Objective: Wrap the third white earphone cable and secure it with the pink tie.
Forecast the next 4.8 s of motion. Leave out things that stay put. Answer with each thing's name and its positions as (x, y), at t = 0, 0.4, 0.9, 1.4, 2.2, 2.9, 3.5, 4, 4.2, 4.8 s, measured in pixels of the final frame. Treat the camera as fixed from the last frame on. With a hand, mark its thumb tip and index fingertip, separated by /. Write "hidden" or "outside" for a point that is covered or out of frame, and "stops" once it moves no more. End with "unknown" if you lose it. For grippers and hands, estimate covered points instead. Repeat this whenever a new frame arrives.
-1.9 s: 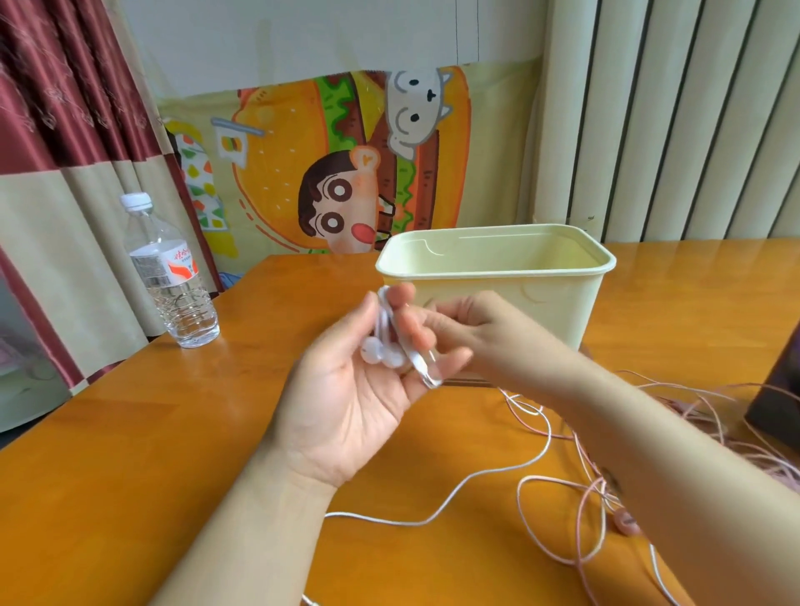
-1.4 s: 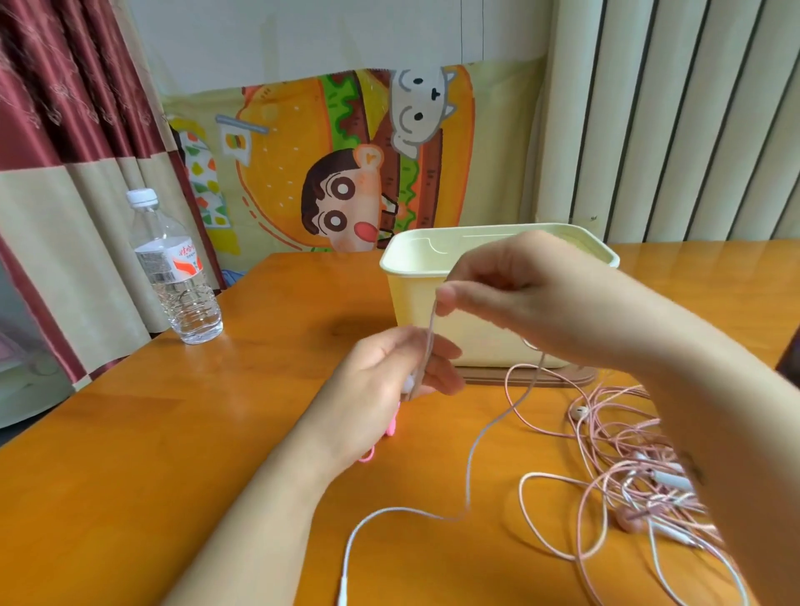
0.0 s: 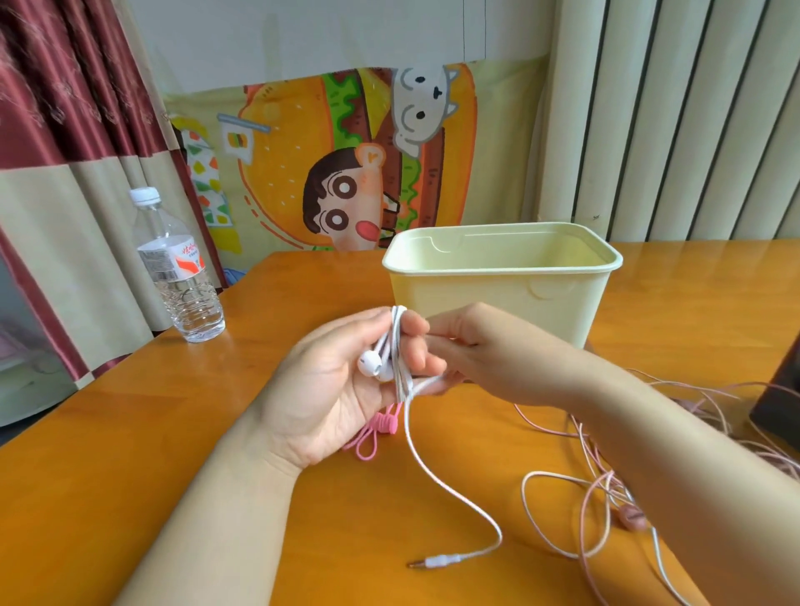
white earphones with audio plug: (395, 356) (399, 351) (318, 323) (375, 341) (401, 340) (420, 367) (421, 374) (435, 354) (438, 350) (457, 344)
left hand: (404, 320)/(427, 338) (398, 303)/(425, 304) (292, 298)/(306, 274) (364, 302)/(405, 302) (393, 301)/(434, 312) (418, 320)/(426, 353) (434, 332)/(426, 368) (413, 319)/(434, 358) (421, 319)/(434, 351) (464, 379)/(449, 361)
right hand: (413, 338)/(428, 369) (445, 380)/(434, 409) (386, 372)/(383, 408) (413, 273)/(414, 306) (423, 372)/(424, 407) (430, 318)/(421, 327) (424, 364)/(419, 375) (442, 338)/(482, 354) (438, 337)/(483, 356) (445, 326)/(478, 351)

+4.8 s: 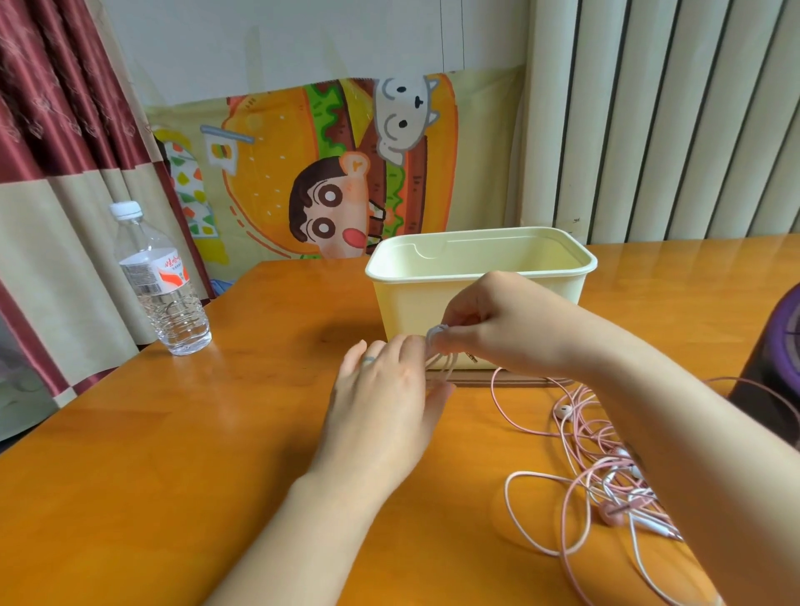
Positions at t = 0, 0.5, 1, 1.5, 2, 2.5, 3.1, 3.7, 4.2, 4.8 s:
white earphones with audio plug: (438, 350) (450, 365) (417, 375) (412, 368) (422, 357) (427, 362) (422, 354) (409, 385) (401, 362) (316, 355)
left hand: (446, 384)/(431, 367) (457, 364)/(443, 387) (435, 358)/(451, 394) (428, 359)/(458, 390) (418, 350)/(443, 354) (411, 374)/(431, 356) (438, 355)/(452, 361) (408, 327)/(429, 395) (402, 374)/(388, 401) (317, 361)/(322, 387)
right hand: (425, 332)/(457, 356) (438, 359)/(454, 377) (421, 382)/(418, 392) (391, 368)/(410, 382) (406, 331)/(414, 345) (409, 342)/(425, 356) (409, 344)/(420, 359) (423, 357)/(417, 359) (390, 363)/(391, 370) (356, 394)/(366, 388)

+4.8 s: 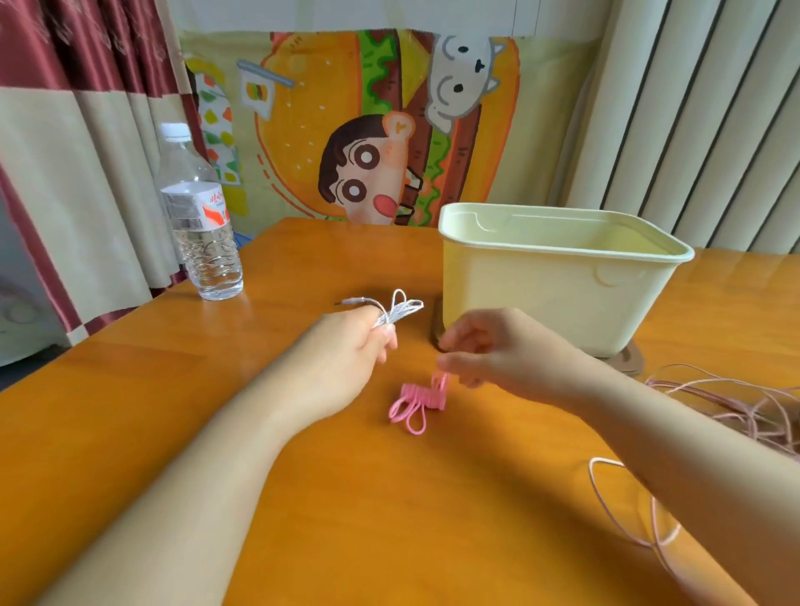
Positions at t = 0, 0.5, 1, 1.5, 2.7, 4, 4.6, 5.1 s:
white earphones with audio plug: (391, 312) (430, 351) (435, 350) (444, 310) (447, 316) (517, 365) (566, 313) (599, 284)
pink magnetic cable tie: hidden (439, 397) (460, 372) (462, 354) (468, 353) (554, 401) (626, 348) (584, 328)
left hand: (390, 320)/(395, 347) (429, 358)/(439, 381) (430, 360)/(442, 384) (443, 318)/(461, 343) (449, 325)/(470, 352) (559, 372)/(499, 391) (614, 307)/(519, 345) (596, 264)/(587, 311)
right hand: (430, 360)/(437, 355) (426, 405)/(438, 395) (456, 367)/(450, 369) (452, 359)/(449, 345) (452, 366)/(470, 359) (549, 335)/(538, 345) (604, 267)/(605, 266) (587, 225)/(599, 241)

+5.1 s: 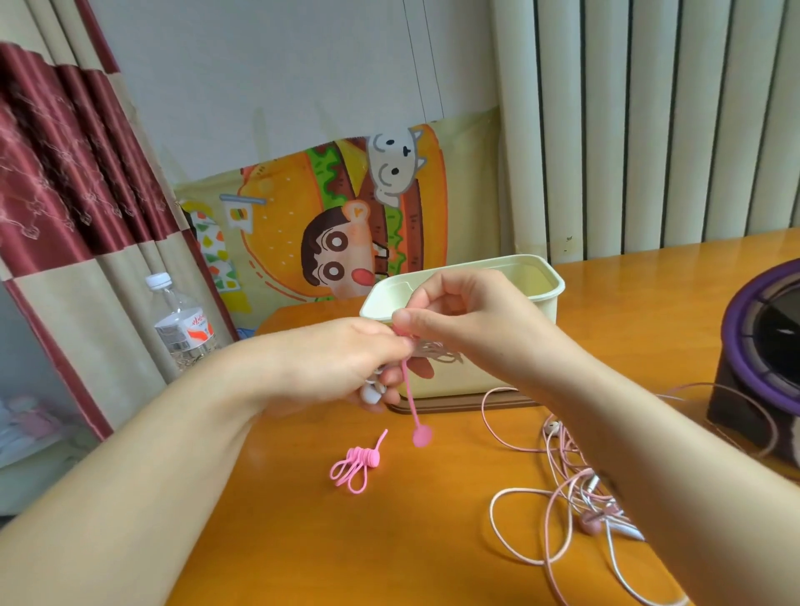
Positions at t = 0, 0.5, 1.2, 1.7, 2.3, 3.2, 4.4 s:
white earphones with audio plug: (419, 352) (397, 348) (427, 368) (443, 464) (431, 427) (394, 406) (379, 379)
pink magnetic cable tie: (409, 390) (403, 378) (419, 380) (448, 435) (420, 410) (397, 374) (378, 376)
left hand: (418, 336)/(410, 376) (407, 330)/(395, 378) (413, 359)/(417, 372) (448, 448)/(437, 461) (433, 404)/(426, 414) (400, 374)/(418, 375) (370, 357)/(390, 363)
right hand: (387, 317)/(405, 324) (400, 346)/(413, 340) (441, 408)/(421, 406) (457, 415)/(436, 403) (412, 411)/(405, 396) (408, 383)/(385, 369) (390, 388)/(394, 366)

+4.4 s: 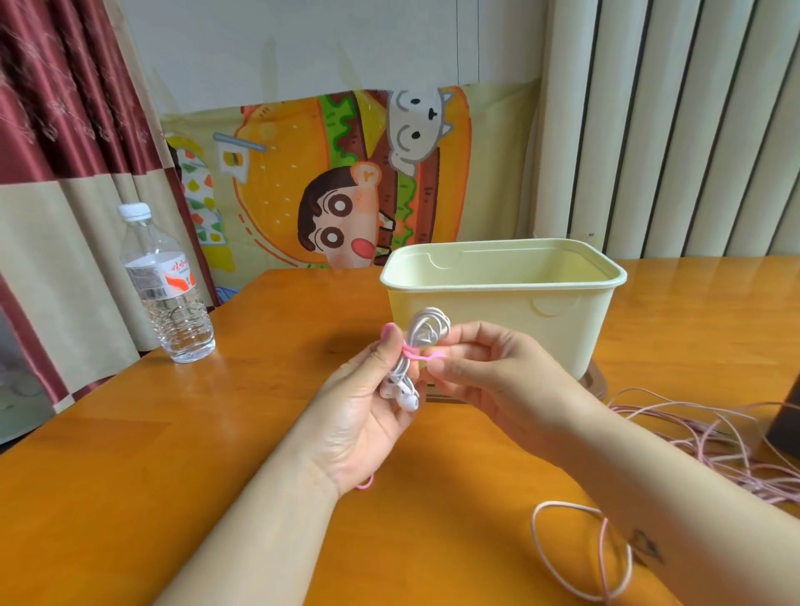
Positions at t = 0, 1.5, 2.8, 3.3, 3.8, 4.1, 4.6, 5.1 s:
white earphones with audio plug: (411, 357) (459, 408) (435, 394) (443, 401) (443, 415) (438, 389) (419, 351) (438, 368)
pink magnetic cable tie: (411, 354) (460, 394) (441, 374) (444, 382) (446, 388) (440, 372) (443, 358) (447, 345)
left hand: (406, 329)/(423, 340) (473, 421)/(463, 407) (451, 392)/(444, 382) (469, 402)/(449, 390) (448, 409)/(432, 371) (441, 364)/(435, 338) (457, 346)/(452, 330) (436, 338)/(451, 346)
right hand: (427, 370)/(432, 344) (475, 401)/(446, 363) (451, 391)/(435, 368) (446, 386)/(432, 360) (443, 408)/(417, 384) (445, 368)/(439, 364) (431, 333)/(434, 340) (408, 375)/(427, 348)

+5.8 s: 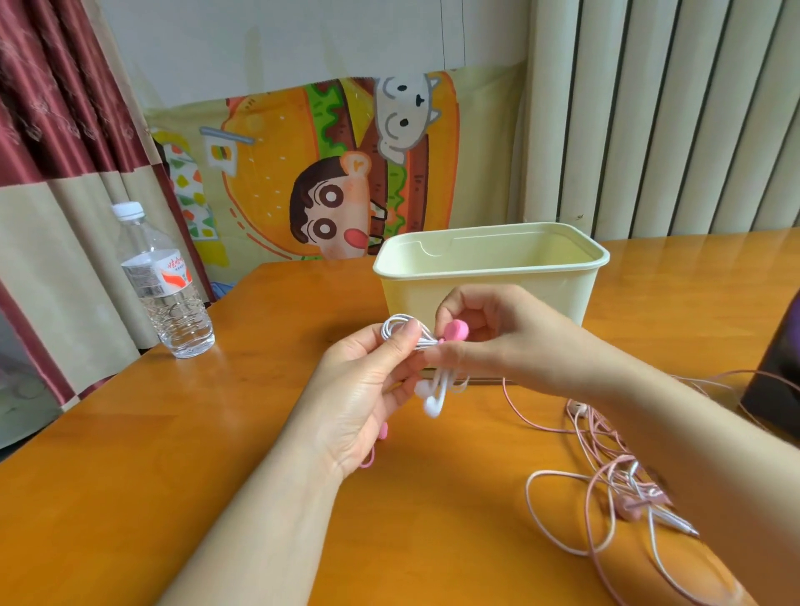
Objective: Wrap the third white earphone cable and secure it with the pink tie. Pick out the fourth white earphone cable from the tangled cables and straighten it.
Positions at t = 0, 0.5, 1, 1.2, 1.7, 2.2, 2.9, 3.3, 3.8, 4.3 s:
white earphones with audio plug: (428, 352) (437, 291) (470, 269) hidden hidden hidden hidden hidden hidden hidden
pink magnetic cable tie: (454, 332) (462, 285) (483, 262) hidden hidden hidden hidden hidden hidden hidden
white earphones with inline remote: hidden hidden (695, 461) (695, 461) (679, 460) (672, 325) (637, 35) (575, 155) (536, 147) (601, 165)
tangle of pink and red cables: (615, 475) (615, 475) (615, 475) (615, 475) (615, 475) (615, 475) (782, 461) (743, 345) (682, 399) (782, 485)
left hand: (422, 328)/(430, 333) (402, 309)/(399, 298) (439, 416)/(437, 392) (442, 408)/(442, 385) (585, 481)/(603, 470) (701, 308)/(725, 305) outside/(419, 12) (391, 163)/(335, 182) (267, 165)/(258, 178) outside
right hand: (423, 361)/(438, 345) (442, 296)/(446, 289) (486, 253)/(475, 251) (488, 245)/(472, 244) (674, 467)/(666, 451) (665, 251)/(675, 257) outside/(756, 193) outside/(782, 119) outside (740, 14)/(668, 119)

